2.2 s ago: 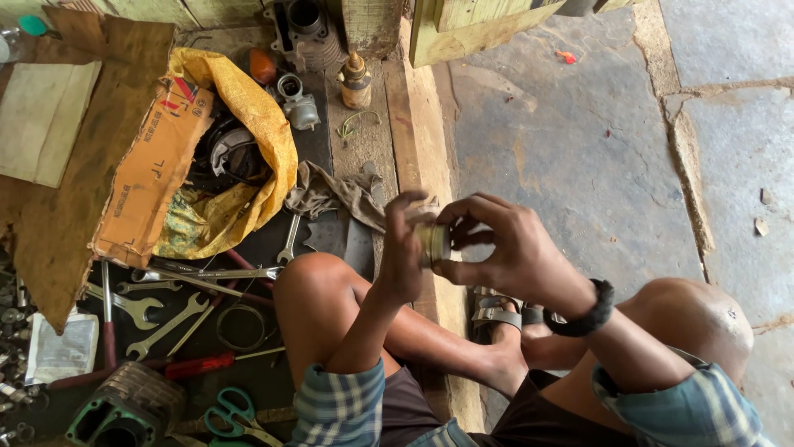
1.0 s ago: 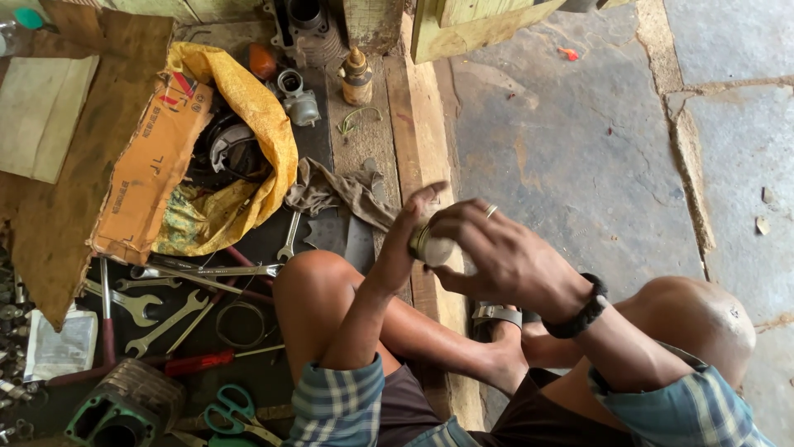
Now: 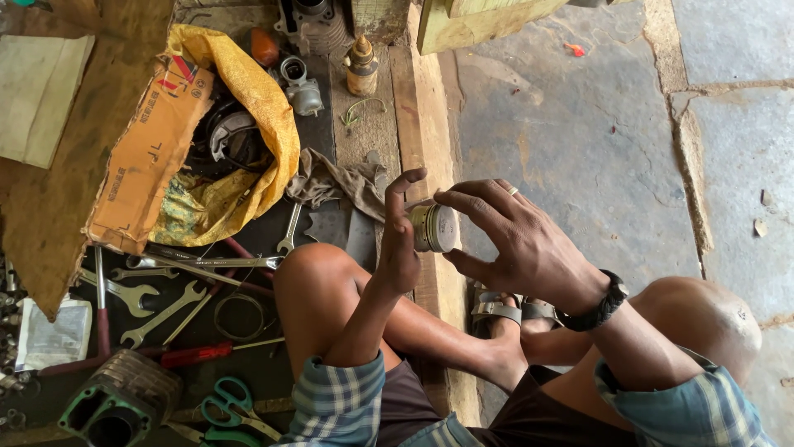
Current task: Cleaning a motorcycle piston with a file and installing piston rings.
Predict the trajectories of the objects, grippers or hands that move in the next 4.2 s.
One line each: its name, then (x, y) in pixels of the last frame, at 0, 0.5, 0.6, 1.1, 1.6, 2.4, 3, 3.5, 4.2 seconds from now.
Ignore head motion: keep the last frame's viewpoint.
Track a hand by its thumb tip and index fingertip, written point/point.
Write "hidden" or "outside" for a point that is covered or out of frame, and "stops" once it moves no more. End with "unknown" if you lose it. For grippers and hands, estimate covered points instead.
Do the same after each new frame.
left hand: (400, 222)/(417, 172) (402, 223)/(426, 174) (401, 221)/(426, 174) (400, 222)/(425, 174) (401, 224)/(427, 175) (398, 222)/(429, 175) (396, 216)/(436, 176) (394, 217)/(434, 177) (398, 237)/(411, 178)
right hand: (455, 256)/(439, 192) (453, 266)/(443, 201) (452, 266)/(444, 200) (451, 264)/(446, 203) (455, 264)/(441, 206) (451, 268)/(439, 211) (451, 274)/(442, 216) (447, 267)/(439, 213) (438, 271)/(436, 207)

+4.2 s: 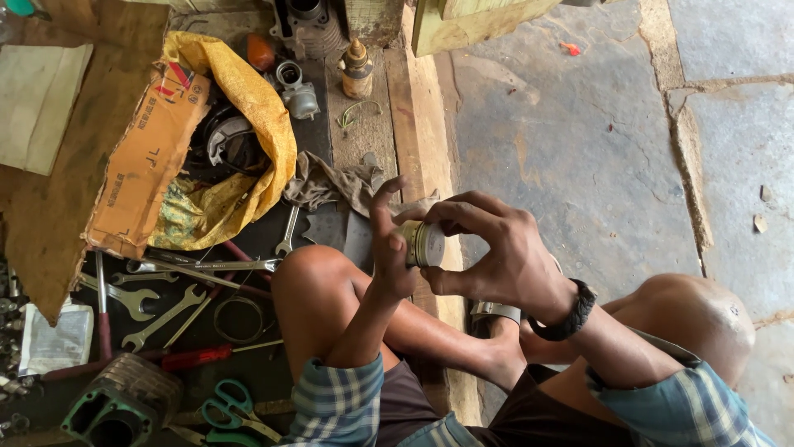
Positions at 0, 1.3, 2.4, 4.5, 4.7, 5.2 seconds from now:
metal motorcycle piston: (422, 243) (456, 231) (440, 211) (380, 244) stops
left hand: (392, 240)/(405, 181) (405, 209)/(434, 212) (451, 224)/(447, 194) outside/(146, 445) (165, 446)/(141, 436) (167, 433)/(157, 441)
right hand: (432, 273)/(429, 210) (461, 257)/(473, 207) (460, 238)/(472, 201) (444, 235)/(453, 198) (440, 243)/(443, 203) (415, 255)/(416, 221)

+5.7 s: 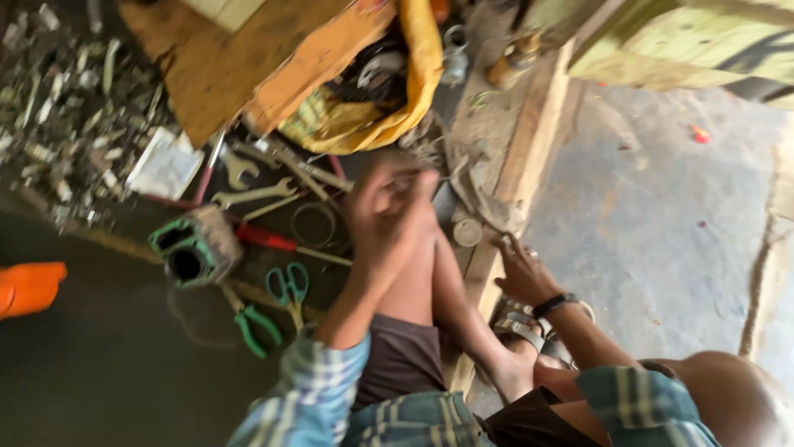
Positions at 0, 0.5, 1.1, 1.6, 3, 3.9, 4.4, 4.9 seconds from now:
thin piston ring: hidden (521, 160) (517, 161) (517, 160) hidden hidden (575, 168) (550, 186)
dirty grey rag: (469, 180) (469, 180) (499, 203) (515, 205) (493, 162) (532, 166) (507, 161) (503, 163)
left hand: (425, 179)/(421, 171) (507, 156)/(506, 154) (510, 156)/(510, 153) (523, 164)/(519, 162) (538, 199)/(535, 193) (525, 156)/(524, 155) (551, 182)/(555, 179) (547, 188)/(544, 190)
right hand: (496, 279)/(498, 243) (495, 272)/(506, 242) (519, 234)/(530, 220) (525, 226)/(544, 206) (551, 207)/(553, 199) (603, 186)/(582, 184) (559, 193)/(548, 194) (565, 192)/(552, 191)

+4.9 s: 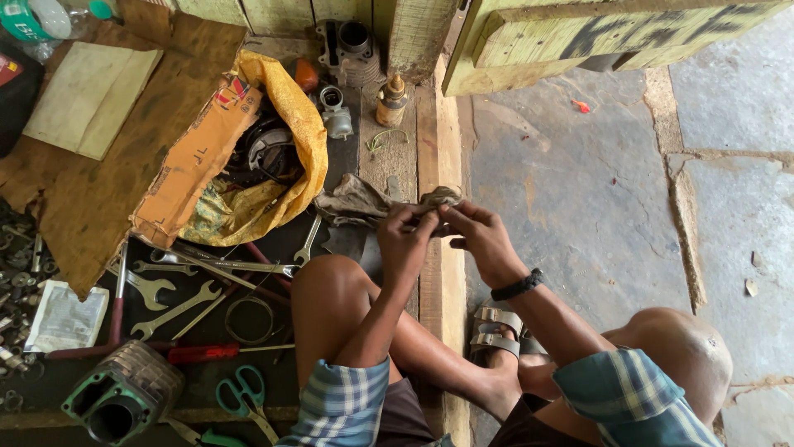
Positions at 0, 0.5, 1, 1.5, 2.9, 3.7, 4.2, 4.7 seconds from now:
metal motorcycle piston: (402, 272) (402, 272) (402, 272) (402, 272) (433, 226) (472, 216) (476, 219) (480, 217)
thin piston ring: (434, 209) (422, 204) (410, 200) (398, 196) (515, 169) (510, 223) (498, 224) (497, 221)
dirty grey rag: (382, 205) (378, 204) (383, 210) (398, 212) (387, 184) stops
left hand: (432, 212)/(431, 213) (428, 204)/(428, 199) (414, 212)/(420, 198) (391, 194)/(391, 189) (431, 230)/(431, 204) (469, 232)/(447, 193) (478, 239)/(457, 194) (487, 242)/(461, 193)
right hand: (448, 211)/(439, 212) (436, 223)/(435, 228) (435, 232)/(440, 236) (447, 210)/(453, 212) (527, 188)/(523, 176) (508, 237)/(515, 220) (508, 238)/(508, 225) (508, 235)/(514, 227)

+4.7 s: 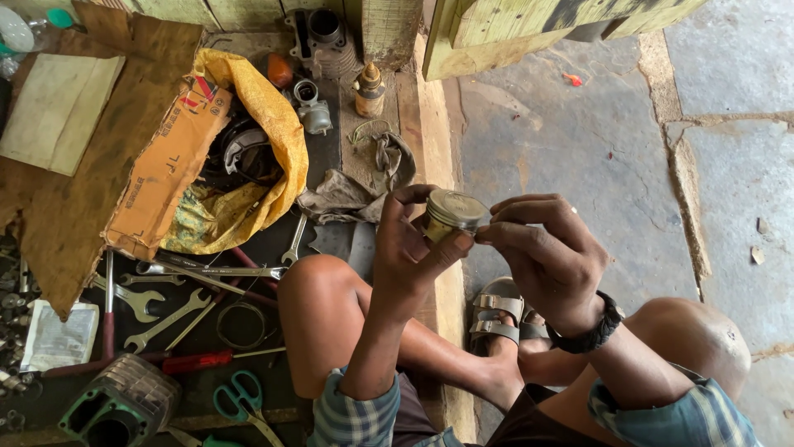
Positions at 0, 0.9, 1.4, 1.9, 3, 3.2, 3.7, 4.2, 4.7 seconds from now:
metal motorcycle piston: (452, 217) (453, 216) (449, 224) (450, 207) (450, 211) (453, 210) (448, 207) (446, 203) (443, 202)
thin piston ring: (471, 220) (468, 215) (454, 214) (457, 199) (476, 211) (480, 209) (488, 209) (484, 206) (489, 191)
left hand: (463, 241)/(436, 191) (463, 246)/(439, 189) (413, 219)/(439, 185) (456, 230)/(442, 181) (476, 243)/(439, 189) (479, 241)/(442, 188) (474, 234)/(438, 184) (471, 227)/(433, 180) (470, 227)/(435, 180)
right hand: (484, 233)/(487, 226) (486, 242)/(479, 235) (470, 254)/(483, 235) (469, 242)/(481, 223) (484, 229)/(493, 211) (492, 228)/(499, 210) (501, 223)/(506, 207) (495, 230)/(496, 214) (483, 231)/(474, 204)

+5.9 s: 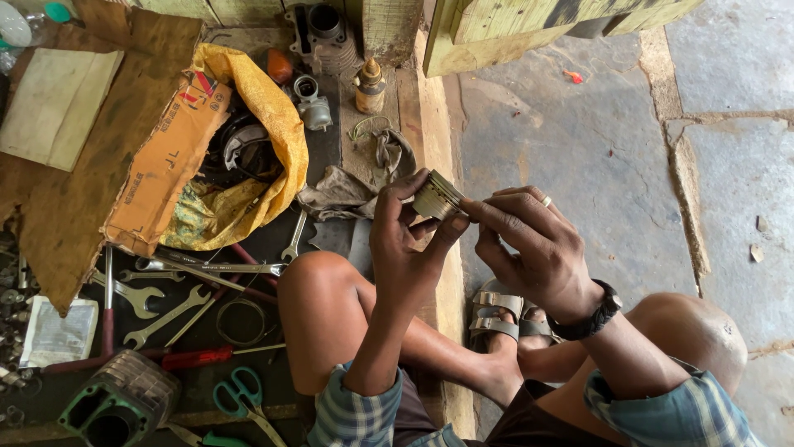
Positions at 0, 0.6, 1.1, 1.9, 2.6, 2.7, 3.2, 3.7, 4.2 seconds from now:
metal motorcycle piston: (438, 199) (441, 205) (442, 213) (445, 204) (445, 201) (441, 204) (453, 209) (458, 205) (461, 209)
thin piston ring: hidden hidden (448, 203) (451, 194) (446, 188) (442, 188) hidden hidden hidden
left hand: (461, 219)/(428, 175) (444, 215)/(429, 183) (435, 220)/(416, 178) (452, 223)/(432, 178) (426, 211)/(426, 177) (416, 211)/(423, 178) (452, 222)/(452, 188) (450, 218)/(449, 182) (456, 224)/(472, 198)
right hand: (485, 223)/(470, 199) (483, 233)/(462, 207) (470, 235)/(468, 223) (464, 233)/(481, 214) (452, 239)/(473, 208) (450, 242)/(472, 207) (450, 243)/(490, 208) (451, 237)/(489, 204) (455, 239)/(497, 218)

